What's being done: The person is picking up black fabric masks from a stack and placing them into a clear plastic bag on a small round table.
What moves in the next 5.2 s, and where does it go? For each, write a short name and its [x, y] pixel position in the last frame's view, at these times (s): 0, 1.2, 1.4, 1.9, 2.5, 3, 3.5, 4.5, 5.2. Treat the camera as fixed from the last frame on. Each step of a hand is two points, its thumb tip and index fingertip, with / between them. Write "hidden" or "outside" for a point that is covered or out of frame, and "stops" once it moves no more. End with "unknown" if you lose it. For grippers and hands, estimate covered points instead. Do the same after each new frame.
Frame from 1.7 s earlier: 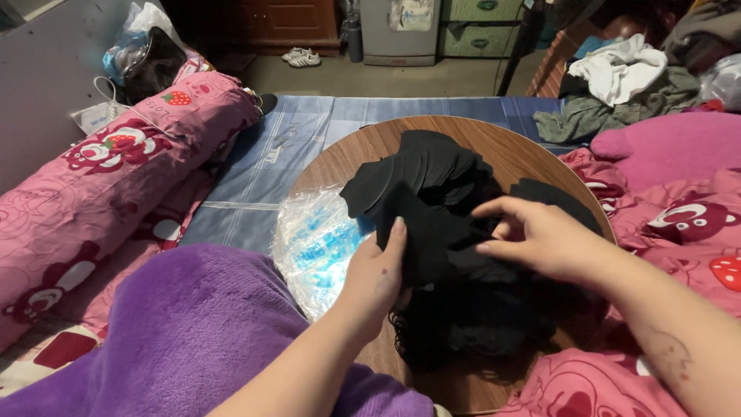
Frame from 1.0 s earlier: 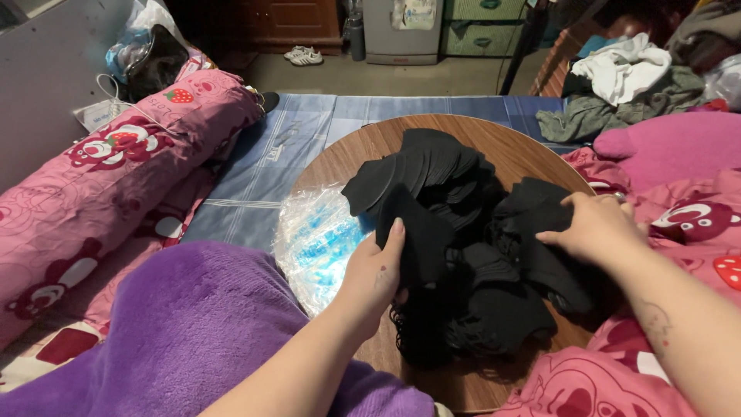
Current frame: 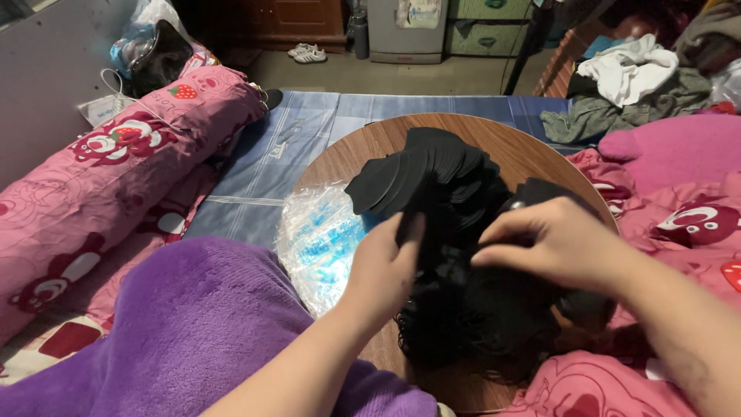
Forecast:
bundle of black fabric masks: [426, 232] [412, 234] [435, 252] [439, 253] [444, 253] [448, 270] [437, 237] [411, 230] [412, 230]
black fabric mask: [492, 272] [459, 202] [440, 233] [443, 239] [444, 245] hidden hidden hidden hidden
left hand: [420, 217]/[417, 246] [396, 197]/[426, 237] [399, 198]/[432, 214] [389, 199]/[454, 221] [436, 228]/[448, 246] [453, 245]/[445, 277] [414, 220]/[420, 249] [394, 214]/[412, 234] [397, 218]/[414, 237]
right hand: [479, 264]/[479, 252] [481, 181]/[482, 171] [456, 212]/[447, 193] [456, 217]/[449, 195] [455, 218]/[450, 199] [441, 238]/[426, 211] [481, 254]/[467, 215] [569, 251]/[597, 225] [574, 218]/[588, 209]

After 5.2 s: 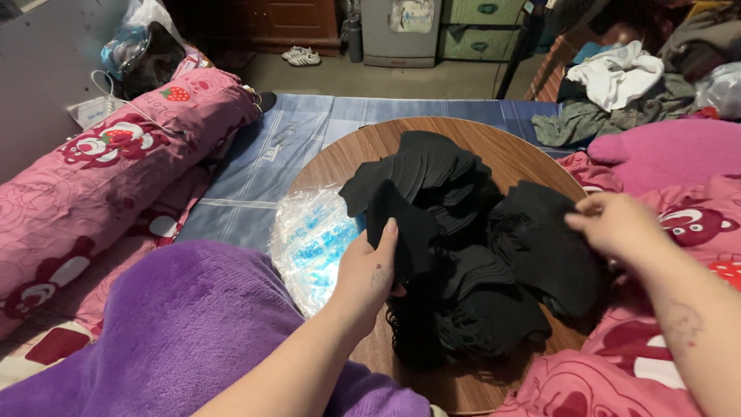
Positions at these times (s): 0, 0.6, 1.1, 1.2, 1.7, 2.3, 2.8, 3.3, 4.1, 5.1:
bundle of black fabric masks: [405, 232] [428, 248] [434, 252] [433, 252] [411, 226] [419, 235] [426, 252] [436, 253] [433, 256] [420, 232]
black fabric mask: [553, 241] [477, 267] [473, 264] [472, 264] [459, 232] [497, 176] [440, 235] [442, 244] [433, 248] hidden
left hand: [391, 220]/[407, 239] [441, 244]/[434, 277] [445, 255]/[442, 274] [441, 258]/[440, 272] [422, 225]/[425, 253] [413, 222]/[427, 237] [381, 201]/[438, 220] [411, 204]/[451, 244] [430, 233]/[439, 243] [390, 201]/[405, 236]
right hand: [564, 220]/[577, 211] [463, 253]/[468, 251] [458, 252]/[464, 244] [460, 246]/[465, 235] [476, 207]/[491, 193] [531, 167]/[530, 152] [456, 215]/[453, 201] [448, 220]/[444, 209] [436, 233]/[436, 204] [480, 247]/[473, 240]

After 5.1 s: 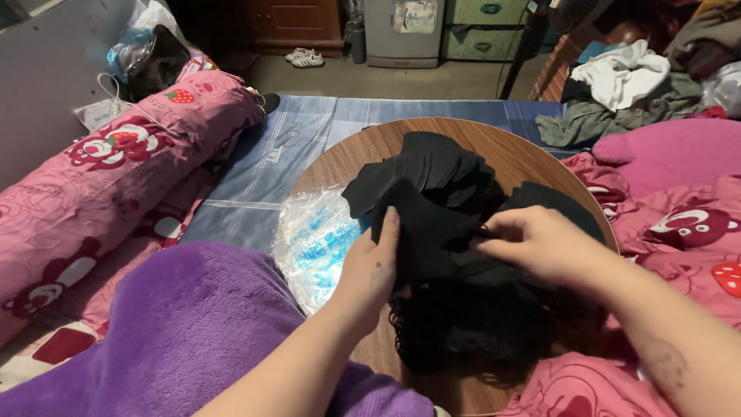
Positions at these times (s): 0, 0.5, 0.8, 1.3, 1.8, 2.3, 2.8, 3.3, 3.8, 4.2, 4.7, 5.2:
black fabric mask: hidden hidden hidden hidden hidden hidden hidden hidden [560, 249] [558, 246] [557, 246] [539, 244]
left hand: [393, 203]/[408, 238] [379, 200]/[409, 232] [397, 205]/[432, 234] [403, 209]/[437, 239] [397, 205]/[430, 227] [396, 206]/[433, 230] [392, 192]/[423, 218] [392, 200]/[415, 223] [381, 199]/[420, 228] [384, 205]/[419, 231] [388, 209]/[416, 235] [411, 217]/[416, 260]
right hand: [483, 249]/[476, 242] [549, 231]/[554, 227] [500, 210]/[479, 215] [469, 253]/[454, 208] [505, 235]/[491, 210] [506, 260]/[471, 232] [468, 241]/[464, 230] [487, 236]/[488, 240] [547, 240]/[572, 221] [571, 259]/[600, 237] [572, 252]/[595, 241] [523, 210]/[512, 204]

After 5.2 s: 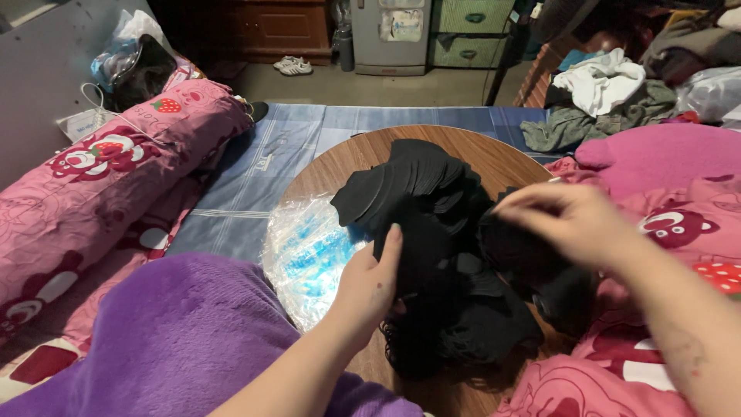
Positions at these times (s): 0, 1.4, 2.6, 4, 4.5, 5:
bundle of black fabric masks: [417, 249] [406, 242] [420, 249] [434, 274] [428, 261] [404, 242]
black fabric mask: [523, 249] [460, 205] [422, 245] hidden hidden hidden
left hand: [398, 225]/[405, 267] [390, 215]/[417, 246] [390, 216]/[432, 236] [441, 260]/[435, 288] [418, 237]/[427, 266] [391, 221]/[405, 252]
right hand: [507, 216]/[496, 210] [489, 190]/[481, 180] [443, 228]/[428, 243] [433, 245]/[416, 205] [446, 276]/[438, 210] [500, 249]/[507, 226]

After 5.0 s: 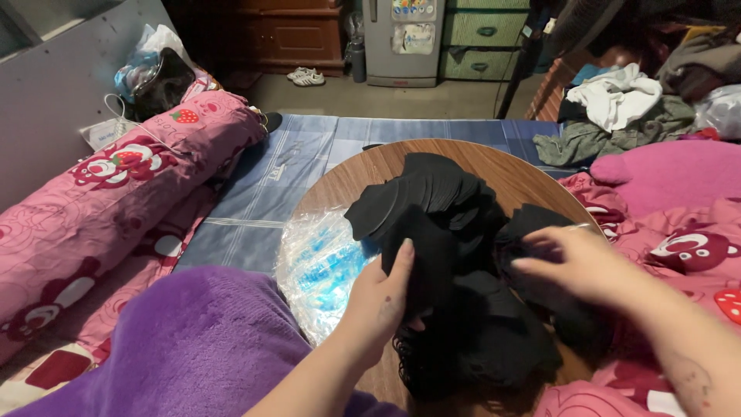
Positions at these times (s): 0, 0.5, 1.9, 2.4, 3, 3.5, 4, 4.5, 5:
bundle of black fabric masks: [421, 261] [426, 261] [439, 269] [437, 272] [431, 268] [444, 282] [445, 283] [446, 286] [448, 298]
black fabric mask: hidden [555, 268] [499, 285] [476, 276] [513, 201] [450, 270] [449, 273] [446, 280] hidden
left hand: [409, 239]/[422, 271] [415, 243]/[425, 275] [436, 254]/[429, 292] [438, 256]/[446, 277] [410, 239]/[439, 261] [398, 233]/[456, 261] [410, 230]/[463, 259] [441, 257]/[453, 274] [456, 273]/[456, 303]
right hand: [517, 267]/[523, 243] [555, 279]/[581, 242] [487, 258]/[488, 251] [474, 246]/[491, 231] [524, 196]/[515, 195] [459, 247]/[456, 232] [456, 251]/[456, 236] [451, 255]/[446, 232] [437, 278]/[420, 241]

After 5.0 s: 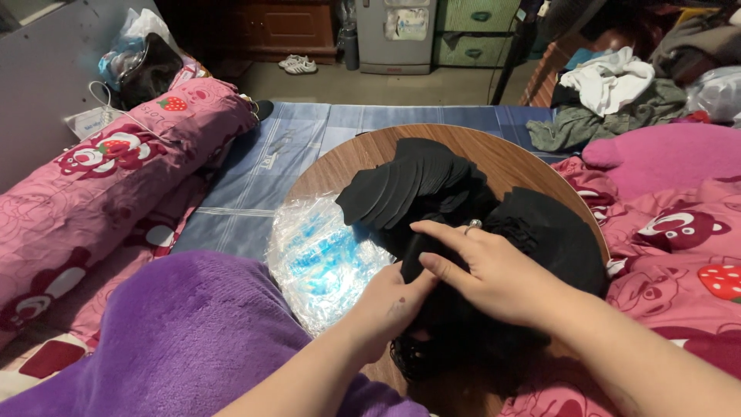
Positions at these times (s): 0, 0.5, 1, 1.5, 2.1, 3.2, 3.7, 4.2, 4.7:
bundle of black fabric masks: [438, 278] [427, 247] [424, 252] [421, 252] [423, 255] [428, 253] [406, 242] [421, 250] [424, 260]
black fabric mask: hidden hidden [548, 241] [546, 246] [549, 249] [471, 258] [453, 212] [490, 185] [433, 246]
left hand: [444, 253]/[445, 283] [409, 225]/[426, 246] [410, 229]/[425, 247] [412, 232]/[429, 253] [411, 234]/[428, 254] [441, 256]/[437, 280] [407, 225]/[419, 241] [407, 224]/[430, 252] [365, 213]/[427, 227]
right hand: [427, 258]/[410, 223] [481, 260]/[474, 240] [554, 266]/[580, 232] [552, 263]/[574, 223] [561, 256]/[580, 227] [453, 261]/[468, 231] [477, 215]/[477, 224] [526, 170]/[518, 155] [452, 226]/[455, 218]

